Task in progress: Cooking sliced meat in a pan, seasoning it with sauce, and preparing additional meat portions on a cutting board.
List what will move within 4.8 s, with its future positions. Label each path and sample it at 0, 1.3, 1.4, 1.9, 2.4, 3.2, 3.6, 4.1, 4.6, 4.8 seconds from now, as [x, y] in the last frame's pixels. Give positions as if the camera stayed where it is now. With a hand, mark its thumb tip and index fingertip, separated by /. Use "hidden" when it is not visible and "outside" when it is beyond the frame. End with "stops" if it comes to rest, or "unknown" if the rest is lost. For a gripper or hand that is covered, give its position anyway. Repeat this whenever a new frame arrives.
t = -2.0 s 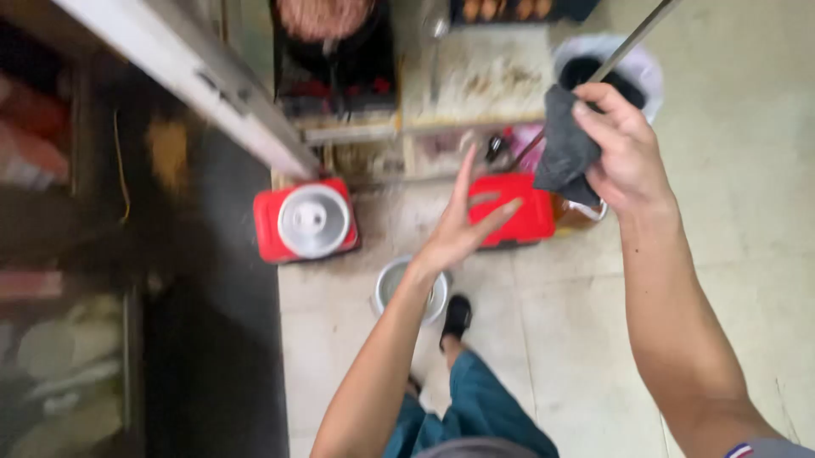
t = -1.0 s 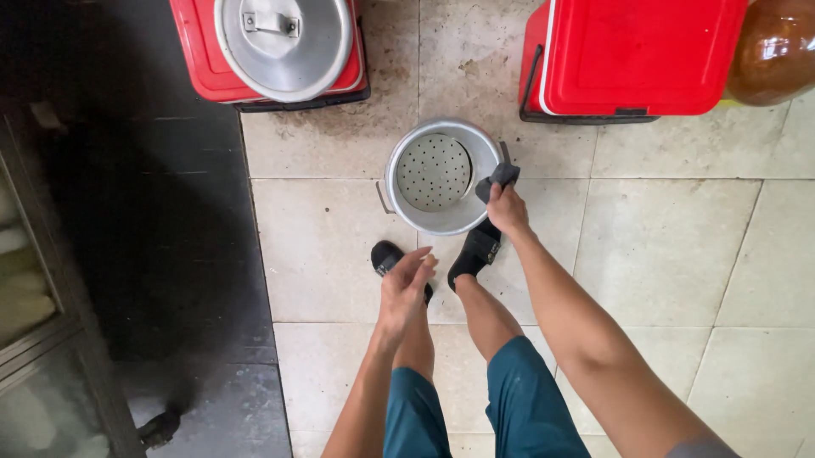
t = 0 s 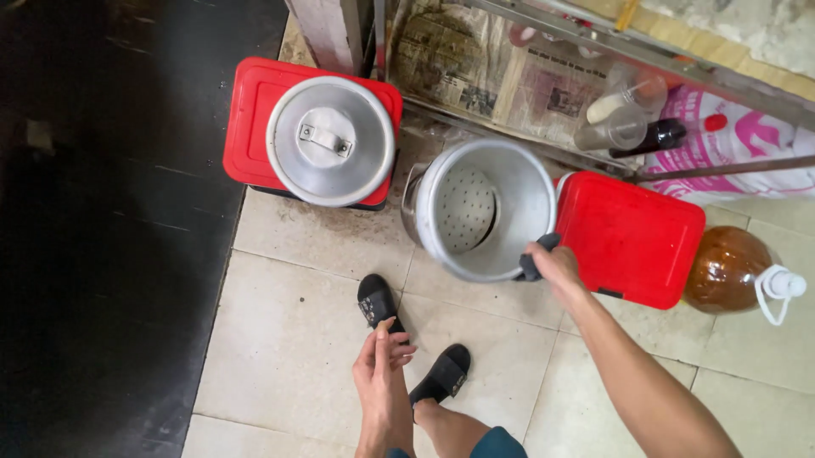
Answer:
dark gray cloth: [537, 257] [407, 113] [351, 124] [354, 144] [480, 10] [393, 19] [462, 18] [674, 99] outside outside
aluminum steamer pot: [485, 210] [465, 62] stops
aluminum pot lid: [330, 140] [330, 140] [329, 141] [352, 145] [444, 33] [405, 60] stops
left hand: [385, 334]/[394, 321] [438, 286]/[448, 291] [441, 290]/[449, 294] [440, 298]/[447, 299] [442, 294]/[447, 297] [440, 291]/[446, 292] [440, 294]/[449, 297] [432, 328]/[443, 336] outside outside
right hand: [529, 248]/[535, 261] [390, 111]/[402, 122] [337, 143]/[361, 122] [353, 159]/[363, 140] [465, 4]/outside [398, 19]/[393, 3] [452, 11]/[461, 13] [699, 96]/[688, 93] [583, 59]/[557, 69] outside

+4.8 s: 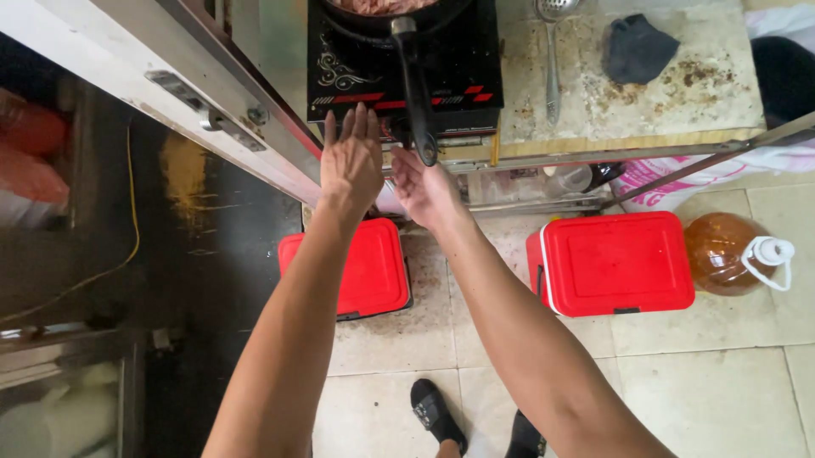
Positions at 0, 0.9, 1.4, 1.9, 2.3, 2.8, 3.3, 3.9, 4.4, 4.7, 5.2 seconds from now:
bottle of dark sauce: [607, 172] [607, 172] [607, 172] [607, 172] [604, 176] [630, 182] [649, 274] [478, 287] [514, 251] [507, 234] [521, 222]
red bottle cap: hidden hidden hidden hidden hidden [654, 180] [688, 252] [531, 281] [553, 255] [565, 219] [578, 200]
left hand: [372, 152]/[368, 108] [370, 142]/[373, 117] [370, 153]/[373, 110] [402, 186]/[388, 151] [504, 278]/[500, 257] [557, 297]/[549, 286] [669, 289]/[634, 235] [519, 269]/[505, 274] [541, 263]/[536, 252] [547, 233]/[537, 230] [561, 218]/[545, 216]
right hand: [413, 152]/[395, 156] [419, 131]/[407, 140] [436, 157]/[429, 159] [586, 204]/[586, 204] [620, 166]/[624, 162] [645, 183]/[652, 174] [651, 252]/[676, 236] [500, 271]/[558, 267] [571, 277]/[532, 259] [580, 231]/[547, 212] [590, 210]/[562, 193]

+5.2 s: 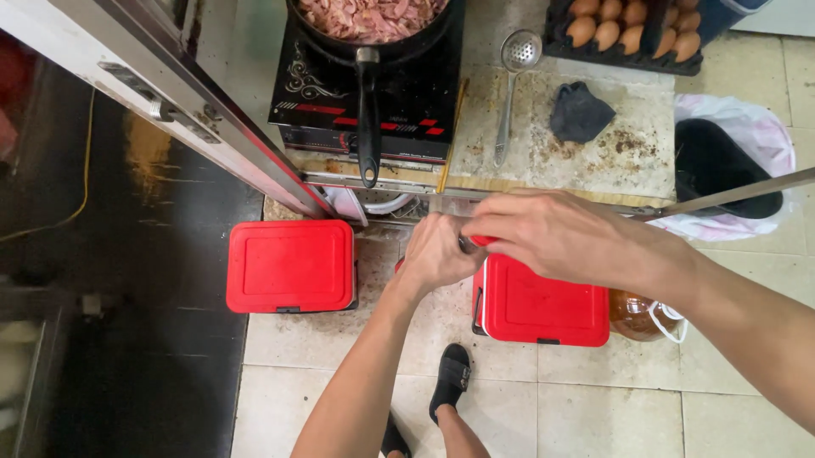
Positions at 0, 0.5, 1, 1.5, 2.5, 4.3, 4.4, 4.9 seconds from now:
bottle of dark sauce: [452, 246] [451, 220] [490, 184] [491, 44] [472, 6] [463, 108] [471, 87] [490, 55]
red bottle cap: [483, 237] [550, 145] [544, 150] stops
left hand: [484, 247]/[472, 244] [481, 220]/[470, 225] [519, 133]/[502, 156] [322, 203]/[339, 196] [299, 221]/[322, 222] [389, 191]/[400, 184] [388, 188]/[399, 184] [367, 195]/[385, 198]
right hand: [495, 247]/[476, 227] [545, 157]/[544, 134] [463, 237]/[477, 168] [478, 91]/[505, 39] [468, 50]/outside [450, 118]/[468, 77] [453, 118]/[474, 73] [477, 91]/[502, 44]

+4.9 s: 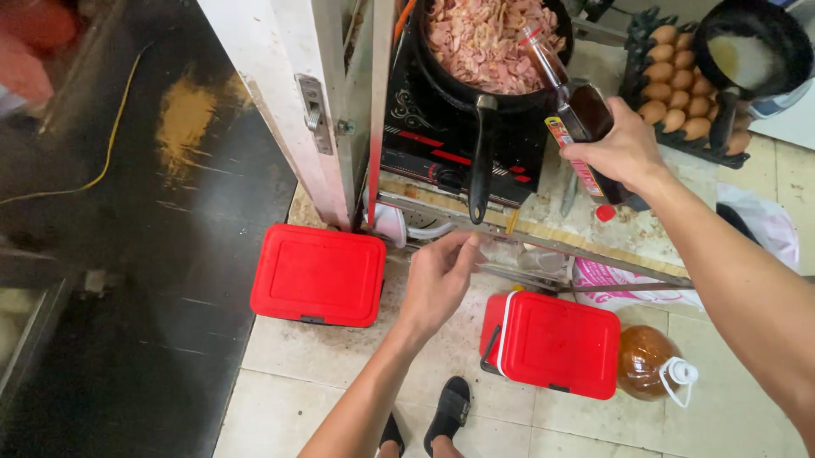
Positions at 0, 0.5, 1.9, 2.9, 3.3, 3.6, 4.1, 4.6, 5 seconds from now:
bottle of dark sauce: [585, 125] [591, 116] [568, 252] [514, 323] [493, 342] [476, 348] [474, 350] [479, 354] [483, 352]
red bottle cap: [605, 212] [605, 212] [605, 212] [576, 298] [552, 328] [531, 333] [529, 339] [539, 339] [546, 336]
left hand: [477, 238]/[484, 241] [461, 243]/[470, 243] [606, 287]/[561, 226] [536, 349]/[501, 300] [508, 371]/[484, 318] [484, 382]/[471, 323] [479, 382]/[473, 329] [480, 393]/[482, 333] [484, 394]/[485, 334]
right hand: [568, 154]/[595, 117] [573, 151]/[602, 115] [547, 294]/[558, 249] [587, 315]/[567, 286] [565, 342]/[538, 320] [544, 350]/[534, 324] [542, 356]/[521, 340] [558, 354]/[535, 339] [558, 354]/[541, 329]

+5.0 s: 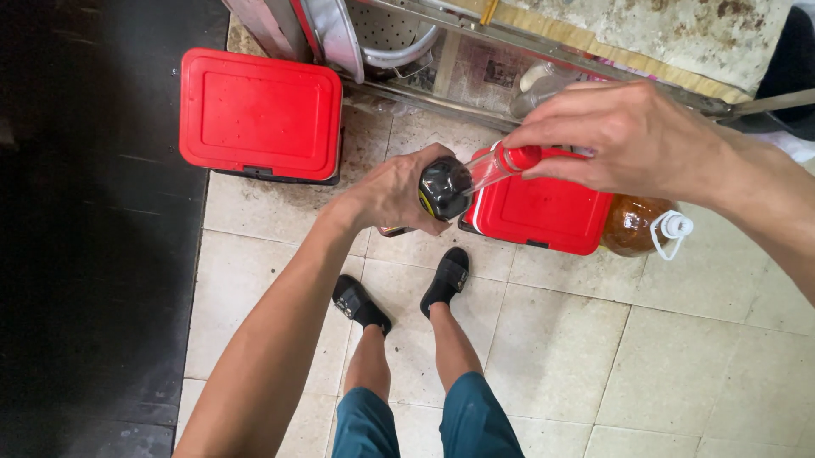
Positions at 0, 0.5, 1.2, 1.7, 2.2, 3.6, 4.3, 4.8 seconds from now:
bottle of dark sauce: [444, 188] [449, 186] [452, 180] [460, 191] [469, 194] [591, 93] [590, 83] [589, 75]
red bottle cap: [522, 154] [526, 147] [529, 148] [539, 177] [561, 213] hidden hidden [630, 62]
clear plastic cup: [541, 92] [541, 92] [541, 92] [541, 92] [541, 92] [541, 92] [552, 92] [509, 86]
left hand: [441, 235]/[450, 167] [445, 232]/[454, 162] [450, 225]/[454, 156] [454, 229]/[457, 165] [475, 231]/[486, 175] [463, 231]/[452, 223] [457, 217]/[447, 204] [437, 225]/[429, 214]
right hand: [535, 178]/[517, 144] [534, 175]/[524, 129] [522, 176]/[549, 142] [523, 192]/[550, 163] [549, 208]/[566, 231] [612, 82]/[629, 83] [539, 105]/[566, 91] [498, 99]/[520, 80]

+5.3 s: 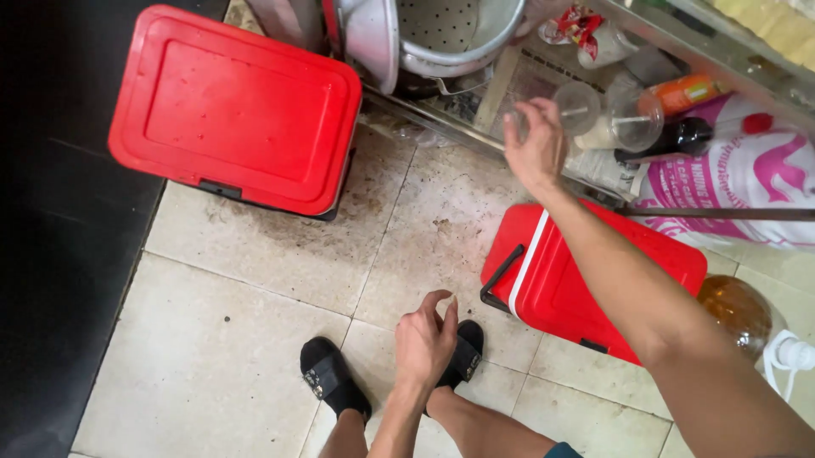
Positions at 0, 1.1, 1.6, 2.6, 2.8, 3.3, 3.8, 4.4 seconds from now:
aluminum pot lid: [369, 38] [433, 119] [766, 256] outside outside hidden hidden hidden
left hand: [455, 308]/[447, 297] [377, 287]/[382, 268] outside/[803, 420] [464, 323]/[453, 251] [333, 377]/[340, 303] unknown
right hand: [505, 119]/[516, 106] [537, 157]/[533, 151] outside unknown

